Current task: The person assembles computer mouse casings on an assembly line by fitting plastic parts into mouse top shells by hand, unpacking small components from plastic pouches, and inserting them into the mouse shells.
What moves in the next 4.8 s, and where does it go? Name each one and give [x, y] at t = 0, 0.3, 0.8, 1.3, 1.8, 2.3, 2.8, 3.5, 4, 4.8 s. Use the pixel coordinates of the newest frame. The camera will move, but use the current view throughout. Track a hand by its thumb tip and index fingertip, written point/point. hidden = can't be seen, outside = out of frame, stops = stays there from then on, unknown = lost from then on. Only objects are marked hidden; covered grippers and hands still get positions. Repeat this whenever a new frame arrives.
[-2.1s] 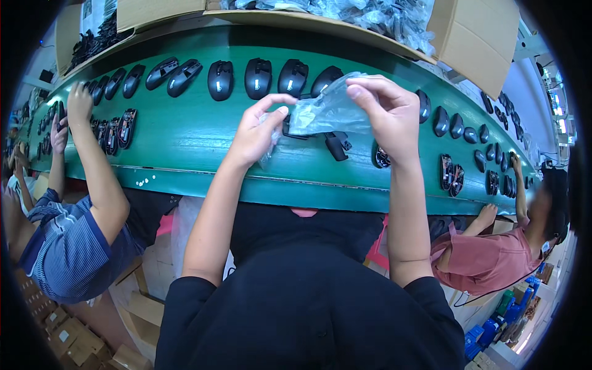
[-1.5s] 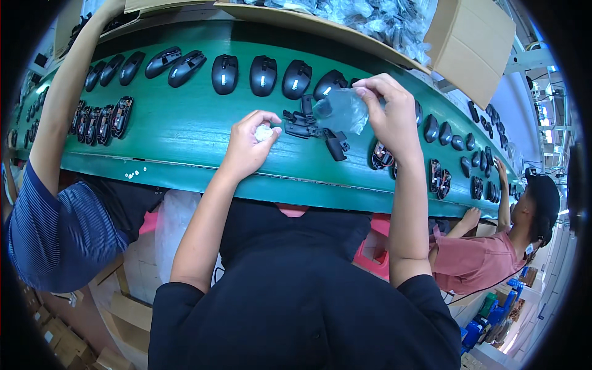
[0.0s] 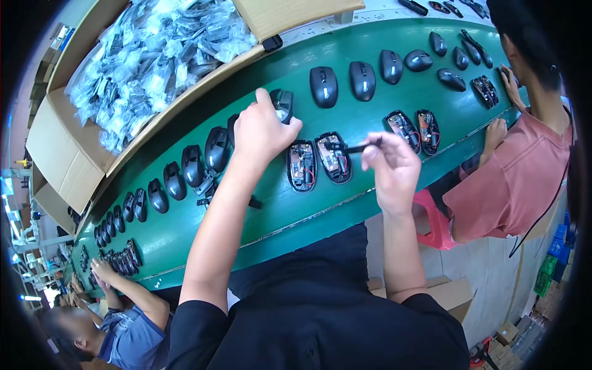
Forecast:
crumpled plastic wad: hidden [260, 157] [225, 225] [205, 281] [211, 298] [212, 210] [203, 220] [192, 231] [198, 247] [190, 302]
black mouse top shell: [280, 106] [269, 136] [230, 195] [233, 270] [244, 307] [259, 184] [275, 112] stops
black mouse top shell: [234, 129] [234, 129] [234, 129] [234, 129] [234, 129] [234, 129] [248, 118] [193, 217] [199, 223] [215, 302]
black plastic insert strip: [353, 148] [301, 130] [236, 195] hidden hidden hidden hidden hidden hidden hidden
black plastic insert strip: [237, 204] [237, 204] [237, 204] [237, 204] [237, 204] [237, 204] [237, 204] [207, 209] [200, 221] hidden
left hand: [290, 122]/[263, 104] [280, 156]/[256, 119] [241, 208]/[210, 184] [228, 271]/[214, 260] [235, 291]/[234, 298] [237, 205]/[224, 188] [257, 126]/[234, 119] [207, 228]/[180, 209] [209, 237]/[180, 223] [206, 292]/[206, 301]
right hand: [362, 151]/[367, 134] [311, 127]/[318, 109] [258, 170]/[252, 169] [247, 268]/[241, 259] [244, 300]/[231, 293] [266, 196]/[272, 160] [273, 146]/[280, 142] [213, 211]/[214, 205] [205, 213]/[215, 202] [211, 295]/[208, 294]

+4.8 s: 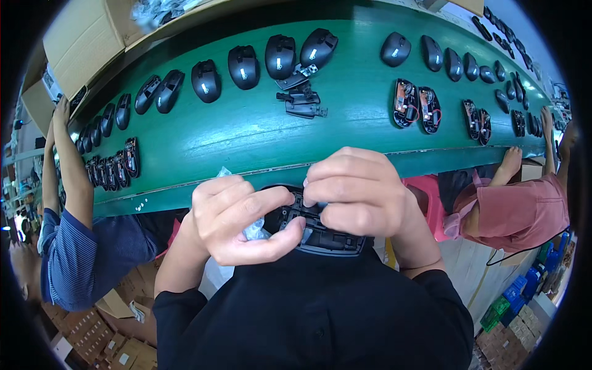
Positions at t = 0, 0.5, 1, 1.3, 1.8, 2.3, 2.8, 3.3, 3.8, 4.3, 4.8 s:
crumpled plastic wad: [254, 228] [292, 77] [296, 25] [236, 107] [247, 142] [241, 164] [241, 196] [229, 204] [238, 138] [289, 54] [271, 76]
black mouse top shell: [319, 227] [357, 86] [358, 66] stops
black mouse top shell: [318, 48] [318, 48] [307, 20] [246, 94] [246, 124] [244, 134] [255, 179] [239, 218] [253, 127] [258, 128] [258, 128]
black plastic insert strip: [304, 110] [304, 110] [296, 111] [297, 116] [266, 118] [257, 134] hidden hidden hidden hidden hidden
black plastic insert strip: hidden hidden hidden [301, 76] [301, 76] [301, 76] [301, 76] [301, 76] [301, 76] [306, 72] [315, 59]
left hand: [282, 214]/[300, 225] [308, 80]/[293, 60] [317, 37]/[284, 20] [261, 110]/[230, 86] [267, 142]/[239, 108] [260, 152]/[236, 125] [262, 195]/[257, 180] [248, 220]/[247, 210] [255, 143]/[248, 130] [300, 62]/[272, 52] [289, 86]/[272, 55]
right hand: [313, 216]/[327, 210] [362, 91]/[370, 70] [302, 128]/[304, 113] [308, 124]/[313, 122] [284, 124]/[290, 85] [283, 114]/[269, 108] [272, 180]/[281, 169] [254, 215]/[240, 200] [292, 113]/[300, 98] [314, 76]/[319, 70] [335, 52]/[333, 47]

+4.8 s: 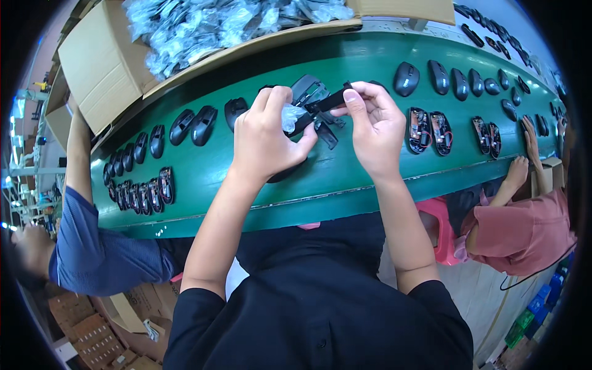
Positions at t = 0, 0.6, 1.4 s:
crumpled plastic wad: [291, 117] [240, 174] [259, 210]
black mouse top shell: [303, 100] [273, 157] [299, 215]
black plastic insert strip: [328, 101] [280, 162] hidden
left hand: [308, 125]/[291, 98] [275, 176]/[255, 146] [272, 222]/[287, 219]
right hand: [345, 93]/[343, 87] [303, 158]/[291, 150] [305, 220]/[313, 214]

